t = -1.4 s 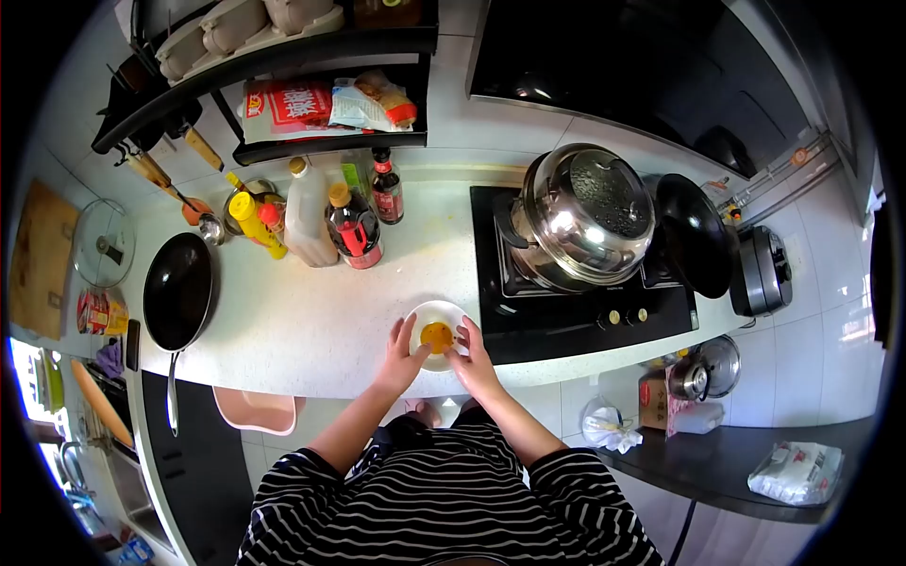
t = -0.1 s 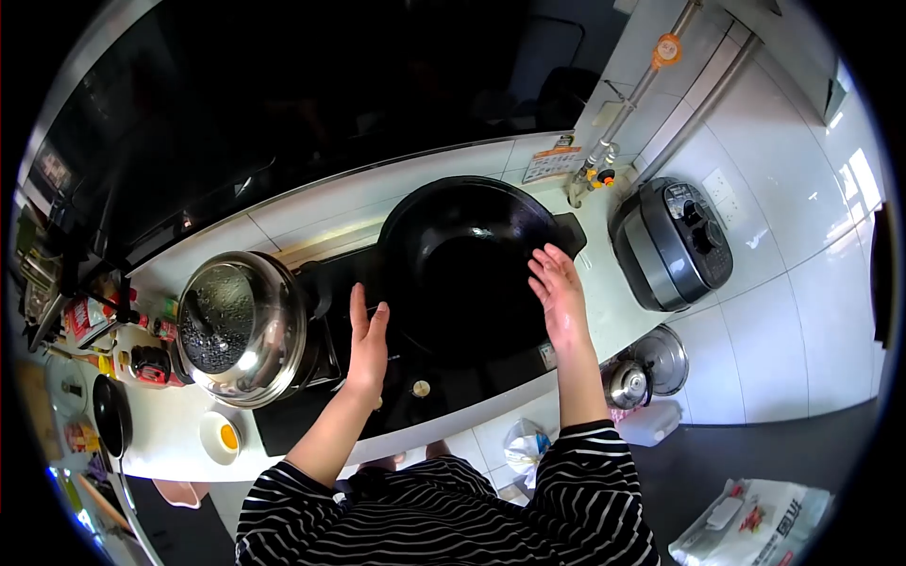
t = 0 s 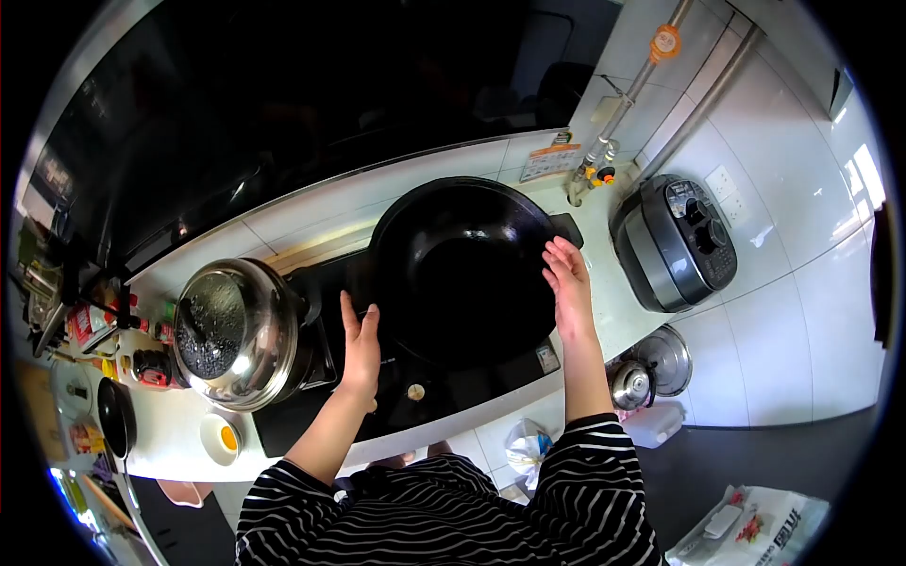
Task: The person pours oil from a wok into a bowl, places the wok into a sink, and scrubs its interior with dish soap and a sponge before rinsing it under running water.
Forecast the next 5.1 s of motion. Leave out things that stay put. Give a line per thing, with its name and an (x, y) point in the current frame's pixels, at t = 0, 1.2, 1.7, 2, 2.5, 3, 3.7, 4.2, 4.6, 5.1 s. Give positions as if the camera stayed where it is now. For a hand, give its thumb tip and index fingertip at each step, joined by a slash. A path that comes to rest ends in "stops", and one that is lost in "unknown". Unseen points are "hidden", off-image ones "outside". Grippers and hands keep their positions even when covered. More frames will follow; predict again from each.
large black two-handled wok: (464, 272) (486, 330) (378, 507) (297, 538) (239, 536) (197, 530) (170, 502) (164, 490) stops
left hand: (372, 308)/(345, 295) (354, 363)/(345, 334) (260, 504)/(247, 474) (209, 535)/(194, 512) (175, 538)/(167, 526) (133, 520)/(129, 508) (108, 476)/(105, 465) (96, 460)/(95, 446) (94, 453)/(92, 440) (92, 451)/(91, 438)
right hand: (554, 256)/(556, 238) (623, 280)/(624, 256) (563, 477)/(575, 449) (439, 520)/(442, 499) (300, 526)/(293, 504) (255, 531)/(249, 509) (230, 518)/(230, 497) (225, 506)/(228, 486) stops

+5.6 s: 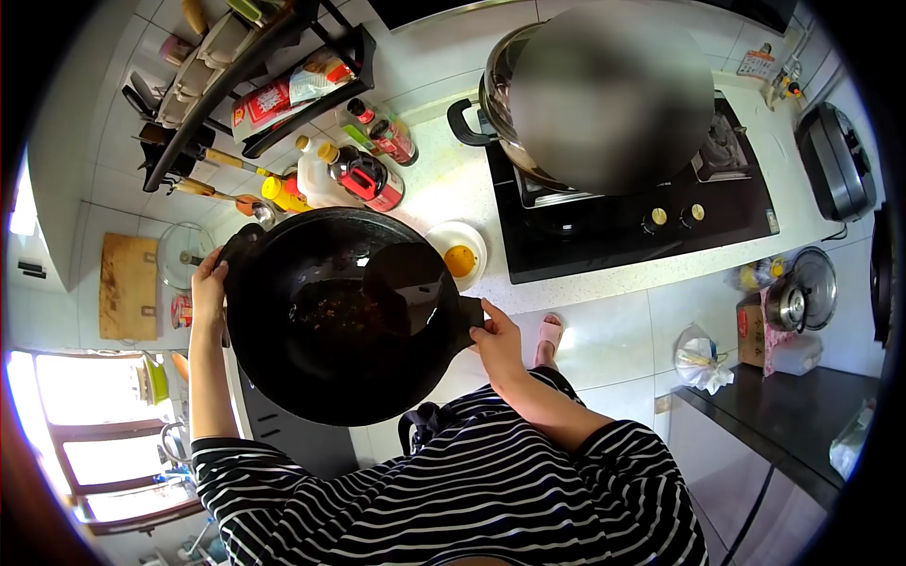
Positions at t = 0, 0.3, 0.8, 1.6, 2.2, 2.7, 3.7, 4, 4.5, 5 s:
large black two-handled wok: (343, 316) (343, 314) (343, 312) (342, 310) (339, 310) (337, 309) (338, 306) (338, 307) (337, 303) (335, 299)

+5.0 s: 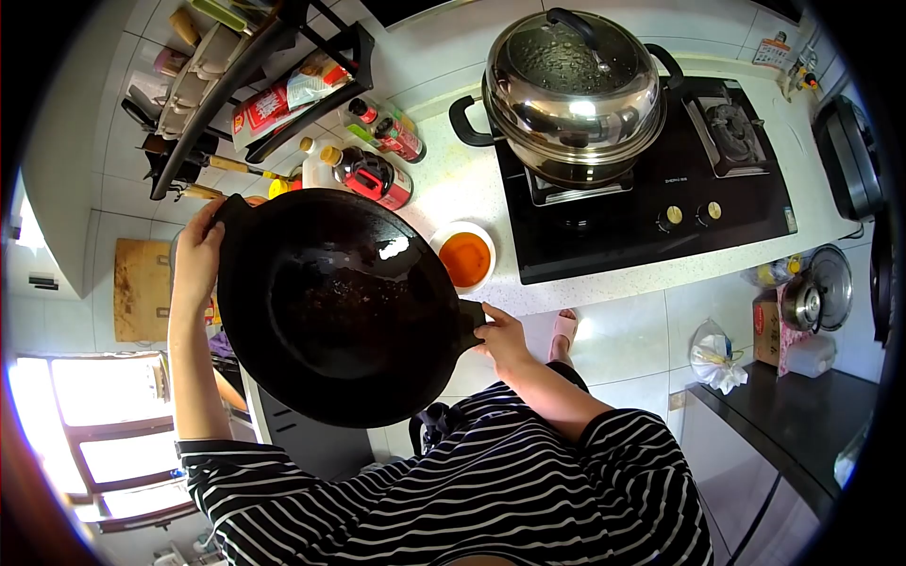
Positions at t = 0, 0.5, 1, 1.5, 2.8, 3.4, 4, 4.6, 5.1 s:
large black two-handled wok: (338, 307) (337, 301) (339, 292) (338, 290) (359, 319) (369, 327) (291, 402) (247, 471) (233, 479)
left hand: (220, 224)/(225, 199) (223, 196)/(228, 170) (234, 170)/(240, 143) (236, 165)/(242, 140) (244, 315)/(245, 301) (285, 343)/(287, 331) (270, 415)/(266, 403) (260, 501)/(253, 493) (259, 518)/(256, 514)
right hand: (474, 330)/(479, 306) (472, 334)/(477, 310) (473, 334)/(477, 311) (472, 332)/(475, 310) (475, 317)/(483, 276) (444, 319)/(442, 265) (304, 383)/(277, 345) (224, 433)/(212, 417) (207, 439)/(201, 432)

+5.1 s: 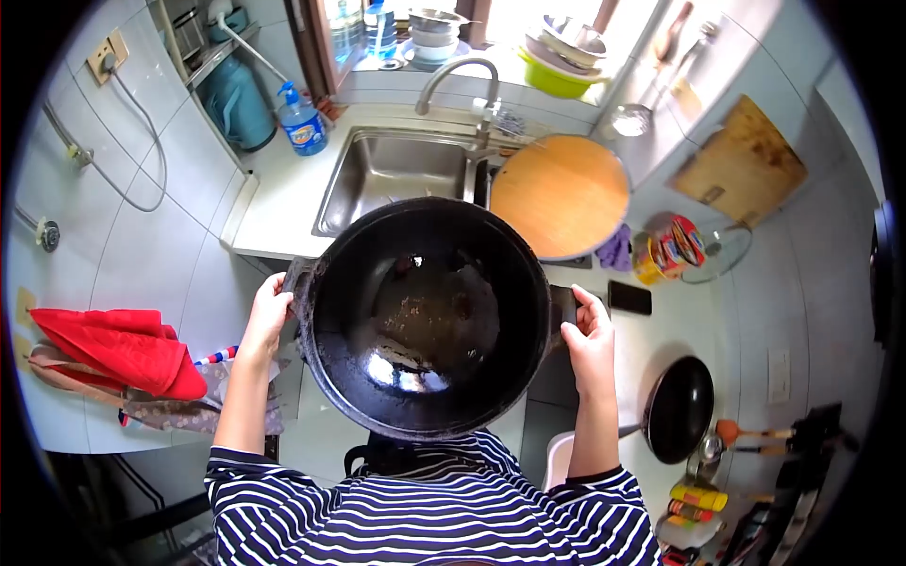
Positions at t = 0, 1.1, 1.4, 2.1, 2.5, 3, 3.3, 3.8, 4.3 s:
large black two-handled wok: (426, 318) (343, 181) (325, 167) (333, 159) (355, 153) (385, 167) (393, 182) (390, 186) (389, 188)
silver-gray dish sponge: hidden hidden hidden (428, 249) (442, 182) (429, 176) (421, 185) (397, 180) (388, 163)
left hand: (293, 297)/(300, 278) (267, 200)/(277, 197) (253, 208)/(258, 205) (267, 206)/(266, 206) (298, 191)/(301, 190) (343, 195)/(344, 196) (349, 204)/(352, 204) (350, 212)/(350, 211) (390, 151)/(392, 160)
right hand: (566, 326)/(574, 290) (430, 157)/(431, 140) (416, 155)/(421, 151) (424, 256)/(431, 254) (446, 188)/(449, 181) (433, 182)/(437, 174) (424, 190)/(428, 182) (400, 186)/(406, 177) (388, 173)/(396, 163)

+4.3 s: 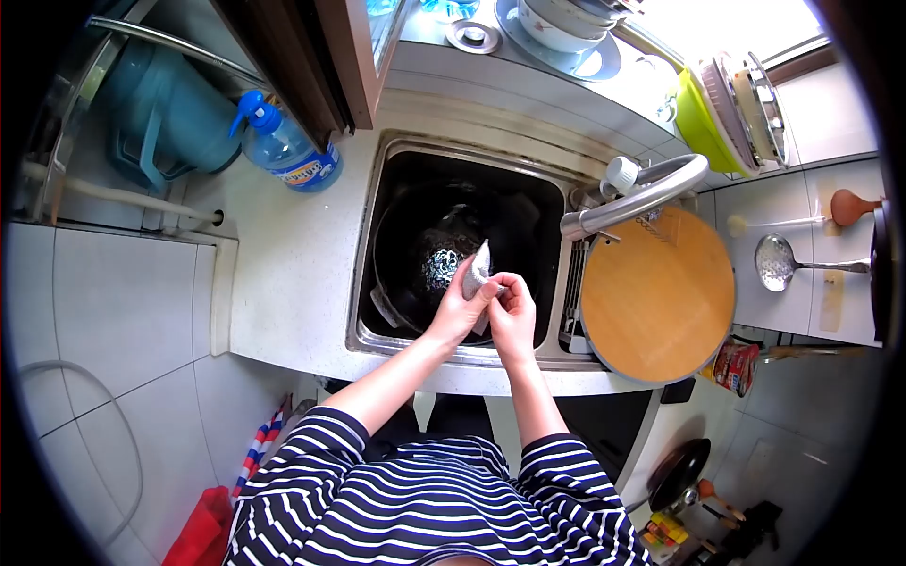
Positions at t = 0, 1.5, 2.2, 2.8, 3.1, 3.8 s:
silver-gray dish sponge: (478, 280) (355, 258) (250, 160) (297, 247) (450, 282) (416, 289)
left hand: (493, 283)/(478, 257) (348, 253)/(354, 241) (209, 158)/(240, 149) (276, 239)/(302, 233) (394, 277)/(388, 267) (387, 296)/(386, 295)
right hand: (478, 298)/(490, 276) (369, 248)/(384, 201) (237, 110)/(237, 93) (302, 252)/(329, 189) (452, 283)/(452, 270) (415, 309)/(411, 285)

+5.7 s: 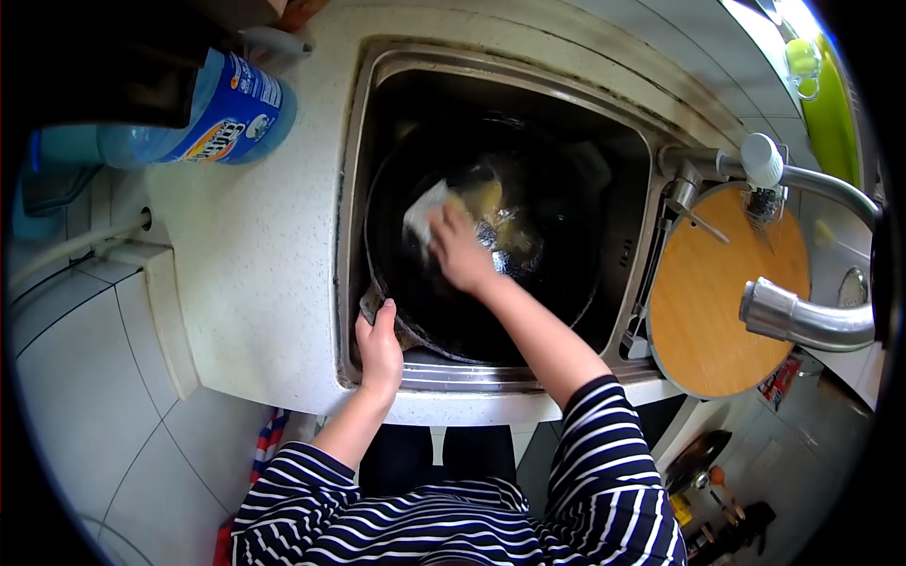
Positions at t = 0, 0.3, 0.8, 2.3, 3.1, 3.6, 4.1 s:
silver-gray dish sponge: (432, 215) (487, 274) (478, 188) (490, 173) (561, 204) (510, 298) (470, 203)
right hand: (438, 245)/(438, 211) (487, 303)/(483, 273) (450, 213)/(478, 179) (500, 203)/(488, 172) (559, 227)/(556, 208) (508, 322)/(505, 301) (452, 237)/(471, 201)

